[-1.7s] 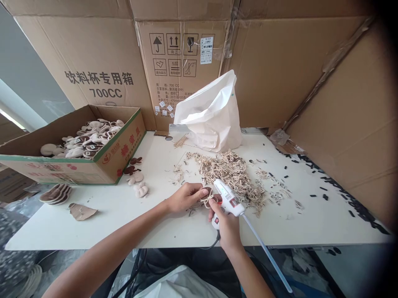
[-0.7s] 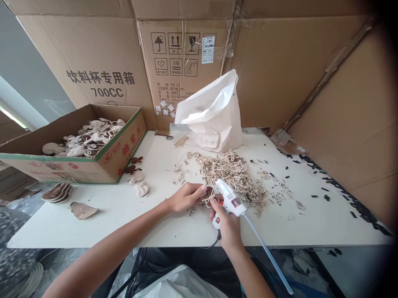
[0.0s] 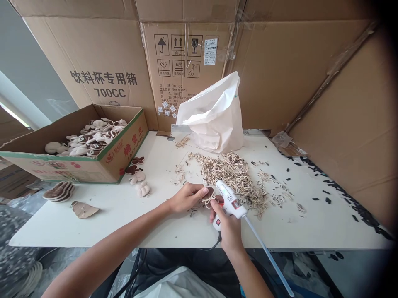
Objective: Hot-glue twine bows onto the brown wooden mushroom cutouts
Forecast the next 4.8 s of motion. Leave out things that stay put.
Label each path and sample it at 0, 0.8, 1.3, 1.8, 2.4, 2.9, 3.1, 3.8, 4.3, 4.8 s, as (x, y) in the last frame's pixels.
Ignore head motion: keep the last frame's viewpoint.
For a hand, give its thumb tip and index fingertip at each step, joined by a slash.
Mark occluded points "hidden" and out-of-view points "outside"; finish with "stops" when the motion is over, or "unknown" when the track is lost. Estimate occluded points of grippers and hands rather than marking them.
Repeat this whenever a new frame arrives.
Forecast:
left hand: (210, 189)/(201, 202) (209, 192)/(203, 203) (204, 190)/(197, 201) (199, 185)/(203, 186) (206, 187)/(203, 189) (205, 184)/(198, 197) (208, 189)/(197, 200) (206, 185)/(201, 204) (209, 191)/(203, 206) (212, 197)/(204, 207)

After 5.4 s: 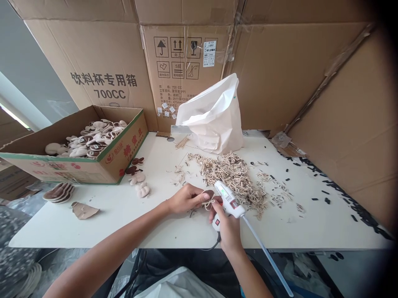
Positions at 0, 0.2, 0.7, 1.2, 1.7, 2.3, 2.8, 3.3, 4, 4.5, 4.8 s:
left hand: (209, 193)/(201, 209) (203, 186)/(198, 207) (200, 184)/(203, 191) (204, 183)/(204, 186) (203, 181)/(201, 184) (201, 176)/(202, 180) (202, 180)/(197, 184) (202, 180)/(196, 179) (210, 193)/(200, 206) stops

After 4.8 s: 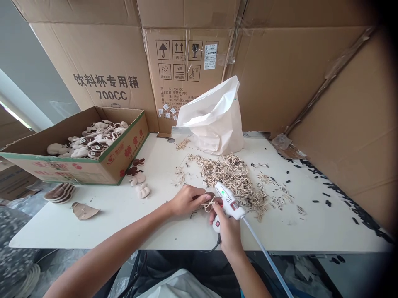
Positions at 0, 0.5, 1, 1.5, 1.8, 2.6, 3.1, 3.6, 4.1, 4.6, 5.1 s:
brown cutout with twine bow: (209, 199) (208, 198) (209, 200) (209, 200) (210, 199) (198, 177) hidden hidden hidden hidden hidden
brown and cream cutout: (138, 162) (138, 162) (138, 162) (138, 162) (138, 162) (138, 162) hidden hidden hidden (193, 174) (196, 172)
left hand: (211, 196)/(201, 205) (211, 196)/(200, 203) (211, 198)/(201, 205) (208, 199)/(200, 206) (211, 198)/(201, 207) (197, 173)/(199, 183) (155, 142)/(155, 153) (149, 165)/(145, 161) (160, 160)/(158, 165) (191, 165)/(202, 171) (197, 175)/(200, 170)

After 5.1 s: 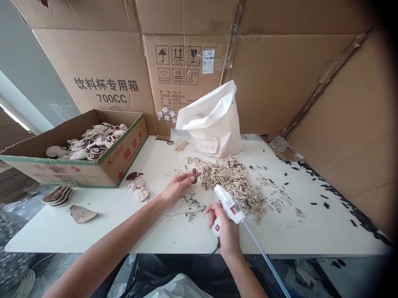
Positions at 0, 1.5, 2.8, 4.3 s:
brown and cream cutout: (194, 175) (202, 182) (201, 182) (200, 191)
left hand: (195, 178)/(199, 173) (202, 186)/(201, 183) (201, 186)/(201, 183) (200, 193)/(199, 193)
right hand: (216, 202)/(212, 210) (211, 206)/(209, 219) (211, 206)/(210, 218) (221, 201)/(217, 206)

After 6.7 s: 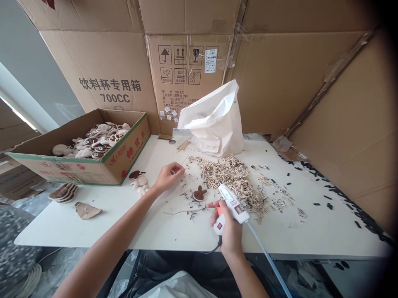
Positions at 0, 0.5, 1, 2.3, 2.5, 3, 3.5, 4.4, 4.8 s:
small twine bow: (185, 171) (190, 179) (207, 198) (210, 200) (209, 200) (208, 201) (209, 201) (210, 207) (211, 209)
left hand: (184, 170)/(183, 172) (192, 178)/(188, 178) (204, 200)/(204, 197) (209, 200)/(209, 200) (207, 199)/(209, 200) (207, 199)/(209, 200) (208, 201)/(208, 202) (208, 206)/(209, 205) (209, 208)/(205, 212)
right hand: (221, 199)/(216, 204) (220, 199)/(216, 204) (213, 201)/(213, 203) stops

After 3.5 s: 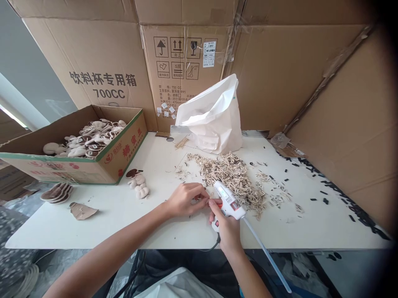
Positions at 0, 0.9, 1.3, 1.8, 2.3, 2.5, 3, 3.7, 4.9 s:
small twine bow: (208, 199) (210, 206) (210, 207) (213, 209) (208, 199) (208, 199) (208, 203) (210, 200) (209, 199)
left hand: (207, 199)/(208, 200) (208, 205)/(209, 204) (208, 206)/(205, 210) (209, 209)/(211, 215) (203, 199)/(200, 202) (207, 200)/(203, 202) (208, 201)/(205, 202) (210, 204)/(209, 201) (208, 201)/(205, 202)

